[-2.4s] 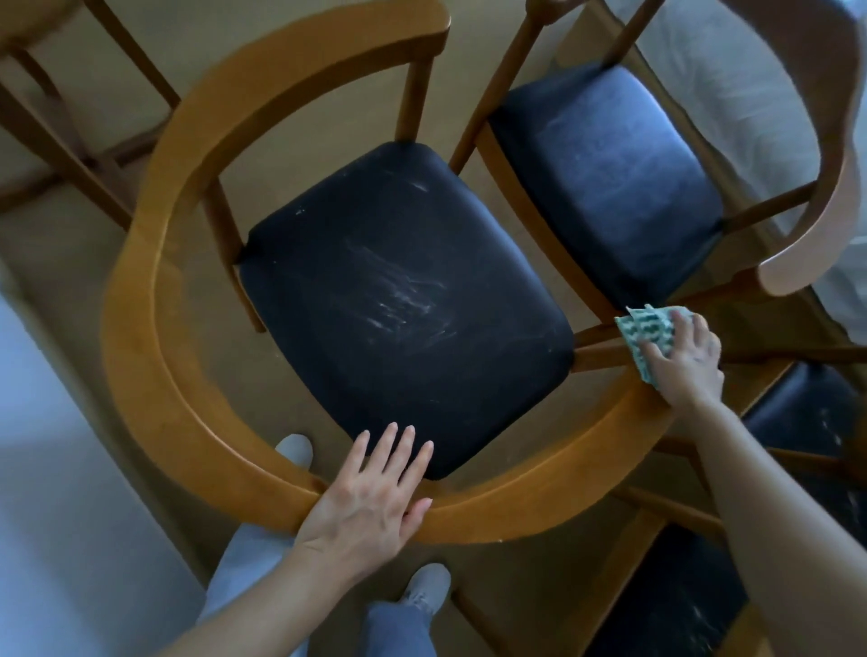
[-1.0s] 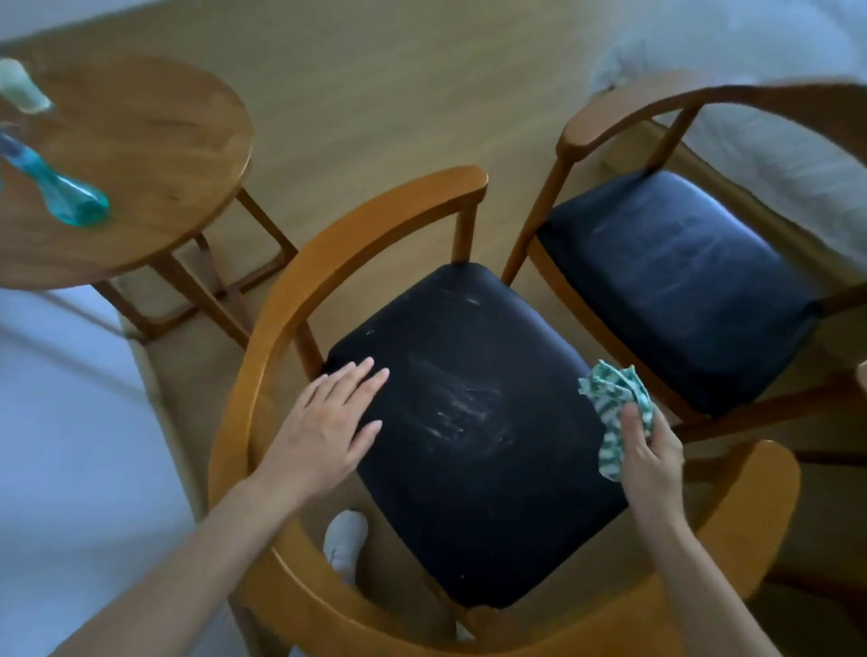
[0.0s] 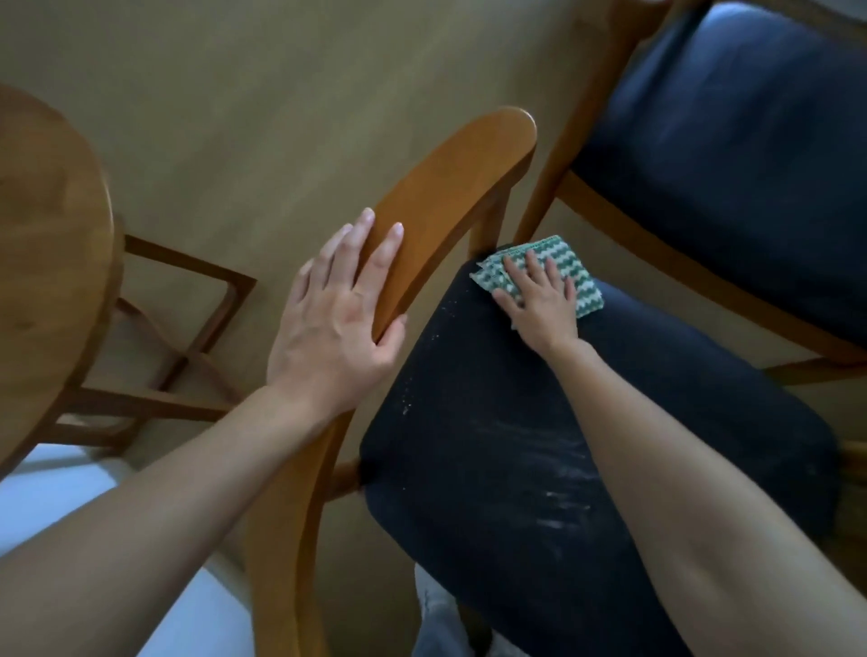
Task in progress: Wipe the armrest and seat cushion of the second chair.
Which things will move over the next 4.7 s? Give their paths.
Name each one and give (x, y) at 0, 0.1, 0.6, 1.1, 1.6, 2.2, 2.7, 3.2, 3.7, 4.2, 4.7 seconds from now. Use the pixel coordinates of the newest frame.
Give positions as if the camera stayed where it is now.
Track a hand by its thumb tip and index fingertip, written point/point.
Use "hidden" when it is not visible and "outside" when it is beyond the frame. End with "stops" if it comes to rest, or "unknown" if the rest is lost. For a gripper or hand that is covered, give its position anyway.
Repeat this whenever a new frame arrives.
green and white striped cloth: (538, 278) (536, 280) (487, 293) (411, 467) (486, 322) (508, 282) (409, 508) (530, 353) (588, 279) (577, 262) (572, 292)
left hand: (404, 310)/(390, 219) (405, 310)/(391, 220) (403, 313)/(393, 223) (404, 308)/(394, 218) (406, 310)/(395, 216) (404, 305)/(394, 213) (404, 305)/(394, 211) (418, 340)/(433, 271) (402, 374)/(429, 308) (402, 371)/(426, 299) (419, 374)/(434, 295)
right hand: (493, 286)/(512, 251) (478, 312)/(514, 248) (436, 303)/(442, 273) (367, 506)/(362, 480) (509, 309)/(494, 303) (474, 301)/(469, 273) (390, 571)/(370, 530) (558, 349)/(546, 341) (594, 283)/(619, 261) (585, 265)/(594, 256) (536, 299)/(550, 269)

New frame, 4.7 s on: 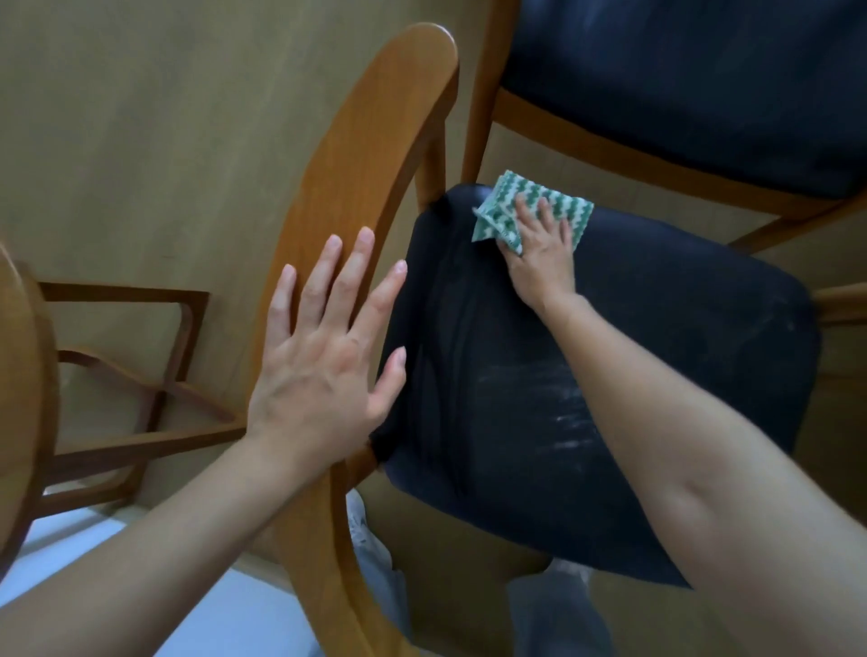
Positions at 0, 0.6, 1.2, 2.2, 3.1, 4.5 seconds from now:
green and white striped cloth: (532, 217) (449, 501) (594, 240) (444, 356) (655, 172) (495, 561)
right hand: (499, 234)/(506, 199) (454, 545)/(429, 516) (607, 231)/(589, 247) (422, 398)/(407, 360) (682, 164)/(663, 167) (488, 573)/(479, 553)

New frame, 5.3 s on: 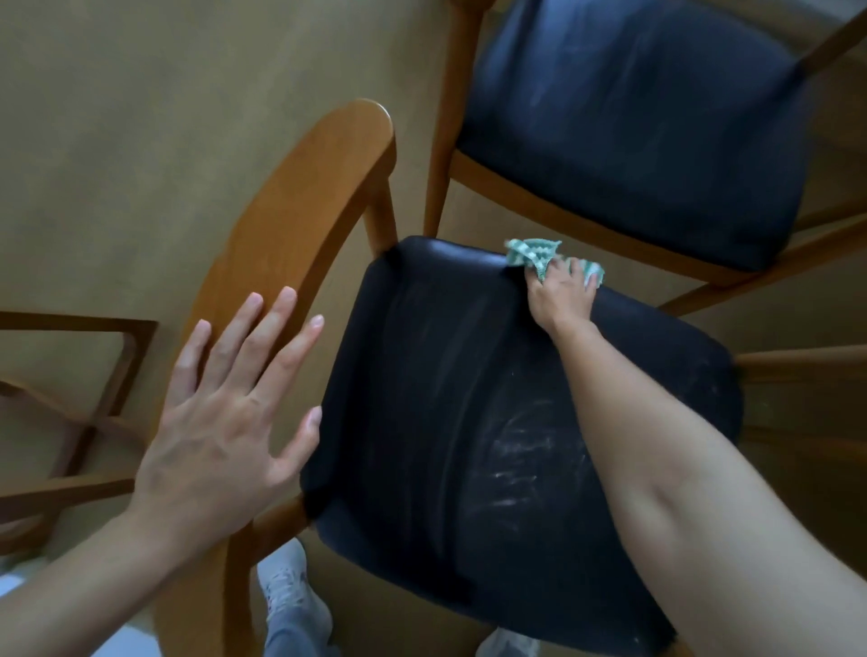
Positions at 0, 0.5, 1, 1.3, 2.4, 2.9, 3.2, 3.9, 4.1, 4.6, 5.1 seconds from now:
green and white striped cloth: (549, 260) (468, 326) (531, 298) (541, 330) (522, 282) (412, 530) (442, 656) (633, 236) (591, 282) (472, 464) (471, 630)
left hand: (322, 406)/(316, 315) (318, 405)/(313, 316) (318, 406)/(313, 317) (318, 406)/(313, 317) (319, 403)/(316, 315) (316, 405)/(312, 313) (316, 406)/(312, 312) (319, 407)/(314, 317) (318, 406)/(313, 315) (318, 408)/(315, 314) (373, 457)/(398, 378)
right hand: (530, 265)/(547, 257) (444, 367)/(446, 325) (577, 277)/(555, 270) (516, 339)/(535, 304) (507, 303)/(513, 265) (413, 573)/(389, 518) outside (623, 261)/(626, 257) (579, 293)/(591, 288) (464, 506)/(463, 486) (489, 651)/(465, 600)

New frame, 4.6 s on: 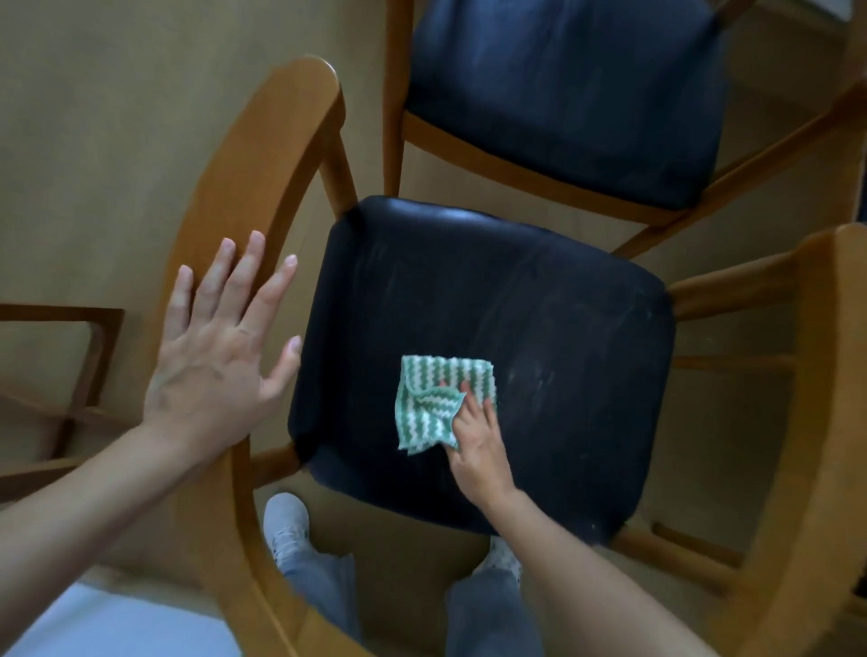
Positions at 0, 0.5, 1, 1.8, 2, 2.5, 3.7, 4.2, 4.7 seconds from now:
green and white striped cloth: (444, 398) (453, 532) (587, 216) (524, 236) (496, 315) (472, 527) (510, 285) (474, 529) (548, 433)
left hand: (298, 335)/(286, 255) (350, 373)/(366, 307) (411, 381)/(414, 321) (430, 379)/(421, 318) (439, 372)/(432, 307) (449, 375)/(445, 311) (444, 369)/(437, 310) (441, 375)/(436, 310) (553, 450)/(552, 373)
right hand: (440, 434)/(438, 419) (469, 545)/(447, 510) (585, 222)/(586, 216) (517, 259)/(515, 239) (490, 344)/(483, 314) (502, 565)/(463, 552) (506, 315)/(500, 293) (497, 542)/(477, 546) (547, 418)/(532, 414)

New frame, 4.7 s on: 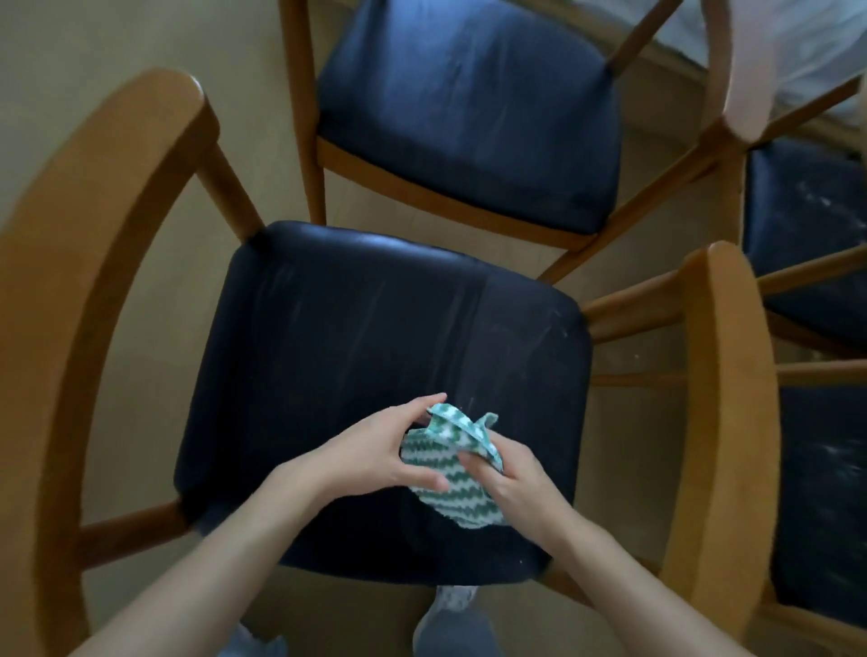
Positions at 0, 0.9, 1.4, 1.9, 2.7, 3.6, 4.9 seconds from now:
green and white striped cloth: (454, 465) (483, 242) (484, 272) (452, 529) (415, 607) (535, 383) (551, 283)
left hand: (457, 483)/(459, 399) (482, 247)/(497, 230) (487, 295)/(504, 270) (416, 603)/(480, 559) (400, 625)/(415, 627) (525, 410)/(548, 388) (557, 289)/(564, 265)
right hand: (450, 448)/(438, 444) (665, 423)/(725, 362) (675, 426)/(724, 361) stops

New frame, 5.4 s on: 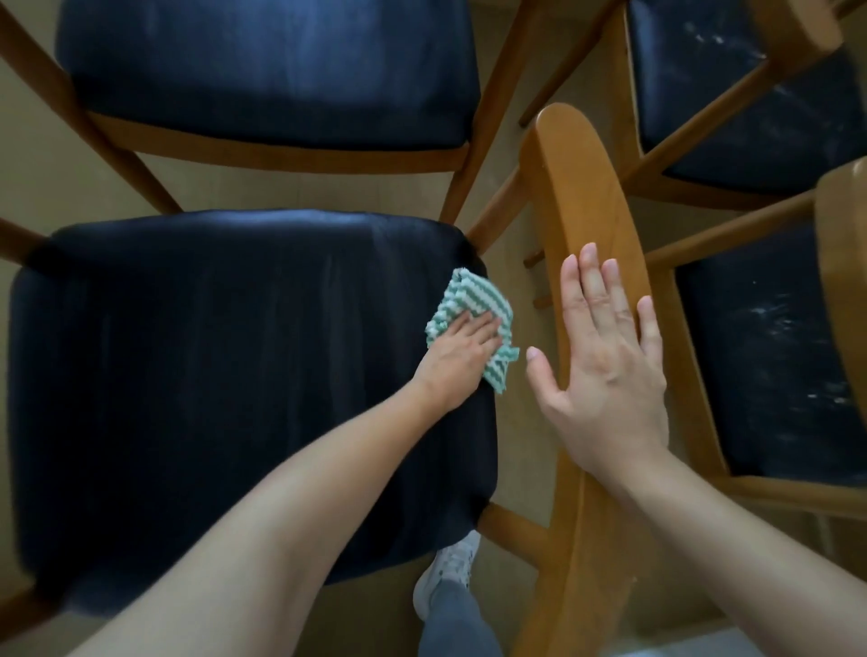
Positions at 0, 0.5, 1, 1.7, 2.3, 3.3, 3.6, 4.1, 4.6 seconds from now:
green and white striped cloth: (473, 326) (448, 498) (442, 553) (406, 227) (421, 464) (301, 173) (340, 233) (394, 471) (355, 615)
left hand: (485, 346)/(507, 317) (435, 565)/(465, 555) (421, 529)/(445, 543) (399, 246)/(418, 209) (405, 517)/(447, 481) (297, 197)/(305, 148) (336, 262)/(363, 214) (381, 535)/(422, 487) (340, 631)/(394, 605)
right hand: (533, 339)/(574, 252) (535, 340)/(576, 254) (538, 341)/(575, 254) (532, 341)/(569, 255) (535, 342)/(580, 257) (496, 409)/(537, 322) (496, 411)/(538, 322) (489, 409)/(536, 324) (488, 413)/(525, 329)

